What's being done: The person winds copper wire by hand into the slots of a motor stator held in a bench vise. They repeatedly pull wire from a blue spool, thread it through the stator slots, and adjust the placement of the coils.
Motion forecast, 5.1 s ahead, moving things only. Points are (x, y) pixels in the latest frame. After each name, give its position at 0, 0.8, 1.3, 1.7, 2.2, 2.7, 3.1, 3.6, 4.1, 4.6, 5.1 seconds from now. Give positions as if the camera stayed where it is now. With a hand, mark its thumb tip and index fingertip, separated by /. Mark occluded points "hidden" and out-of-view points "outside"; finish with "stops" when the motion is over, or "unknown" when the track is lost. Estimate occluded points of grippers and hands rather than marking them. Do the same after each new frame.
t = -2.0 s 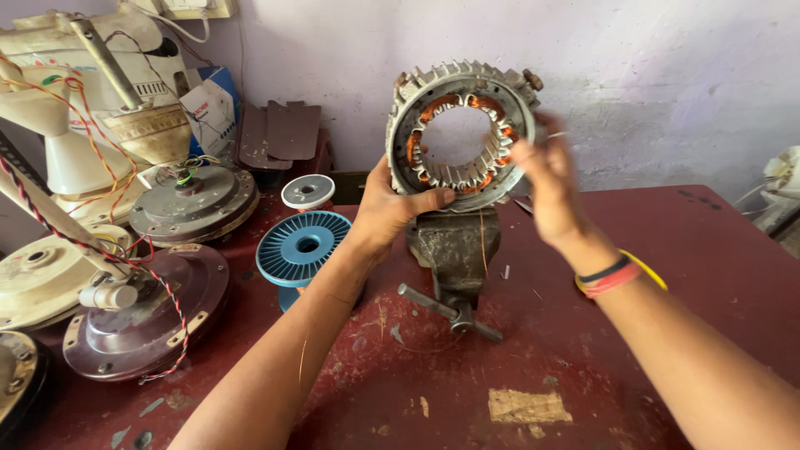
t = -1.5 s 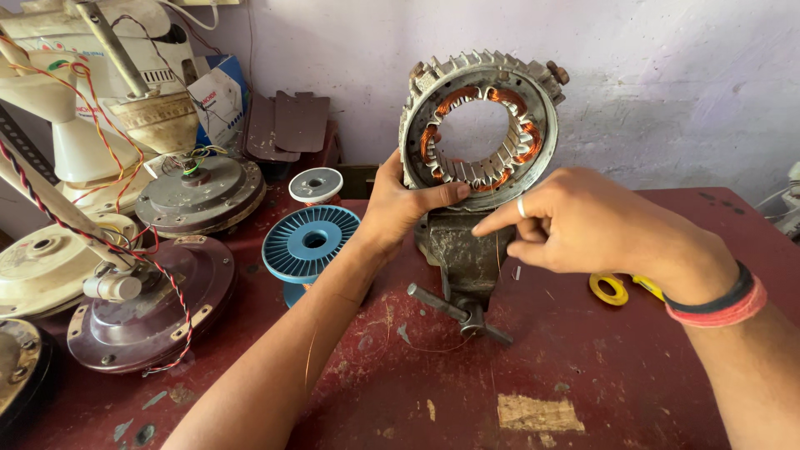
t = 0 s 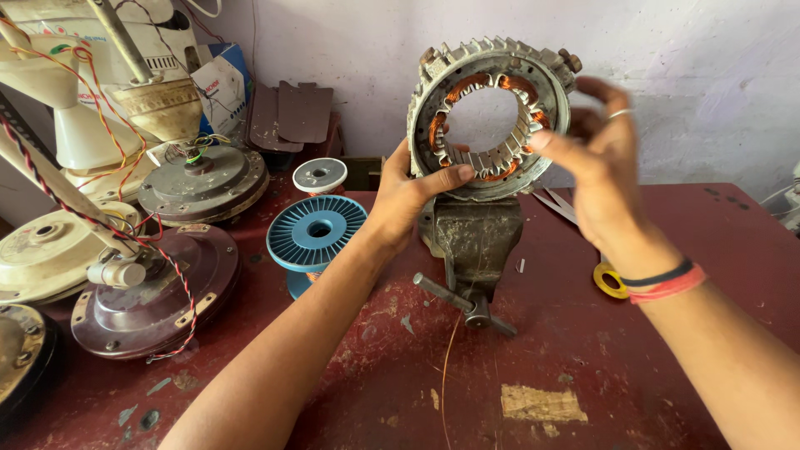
thin copper wire strand: (448, 356) (448, 356) (448, 356) (489, 274) (530, 287) (535, 284) (526, 319) (419, 340) (419, 340) (419, 340) (416, 354)
left hand: (468, 174)/(453, 134) (472, 183)/(452, 137) (469, 180)/(449, 137) (469, 181)/(448, 138) (469, 181)/(449, 140) (467, 180)/(452, 138) (470, 180)/(453, 135) (464, 172)/(446, 131) (473, 178)/(452, 137) (471, 170)/(447, 124) (418, 163)/(439, 149)
right hand: (536, 137)/(575, 81) (492, 181)/(502, 138) (530, 195)/(525, 170) (473, 278)/(481, 274) (509, 335)/(584, 348) (536, 378)/(607, 383) outside (532, 152)/(581, 72) (501, 176)/(513, 139) (542, 162)/(579, 175) (445, 278)/(428, 258)

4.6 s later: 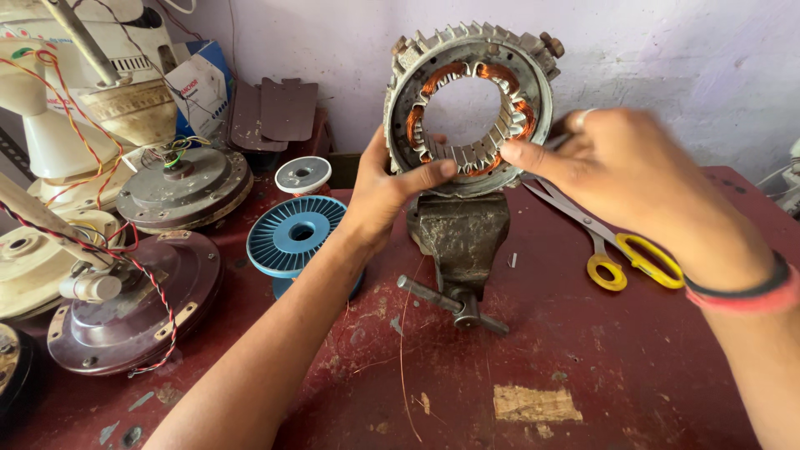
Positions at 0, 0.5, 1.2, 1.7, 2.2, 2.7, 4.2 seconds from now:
thin copper wire strand: (401, 344) (397, 360) (444, 238) (498, 230) (478, 200) (455, 176) (479, 203)
left hand: (448, 168)/(423, 119) (389, 163)/(409, 148) (426, 226)/(454, 214) (440, 189)/(441, 160) (438, 183)/(436, 164) (360, 132)/(373, 122) (379, 139)/(438, 134)
right hand: (522, 156)/(561, 169) (421, 283)/(403, 262) (455, 261)/(444, 249) (495, 178)/(477, 160) (479, 206)/(484, 176) (477, 188)/(465, 171) (476, 209)/(478, 194)

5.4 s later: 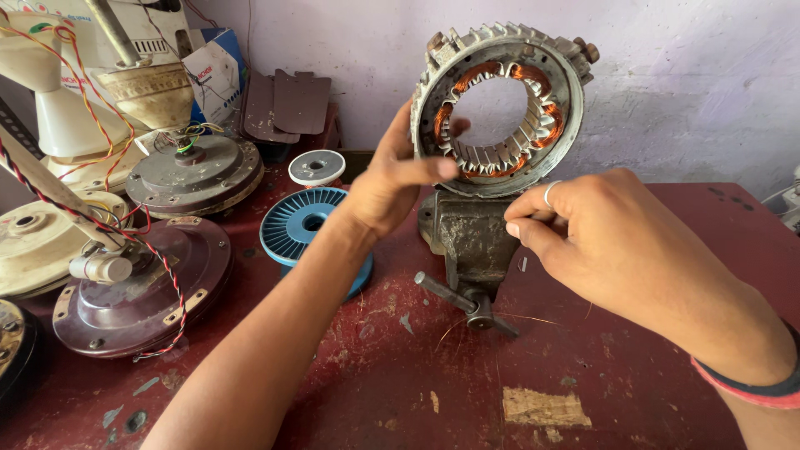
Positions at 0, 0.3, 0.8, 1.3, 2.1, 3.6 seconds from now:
thin copper wire strand: (512, 220) (508, 230) (510, 253) (520, 267) (546, 289) (546, 289)
left hand: (450, 175)/(442, 96) (475, 180)/(449, 121) (472, 180)/(452, 129) (472, 177)/(451, 129) (474, 171)/(451, 127) (478, 174)/(454, 131)
right hand: (510, 229)/(515, 222) (509, 234)/(510, 227) (514, 263)/(511, 252) (531, 278)/(521, 272) (566, 117)/(638, 46) (508, 163)/(520, 114)

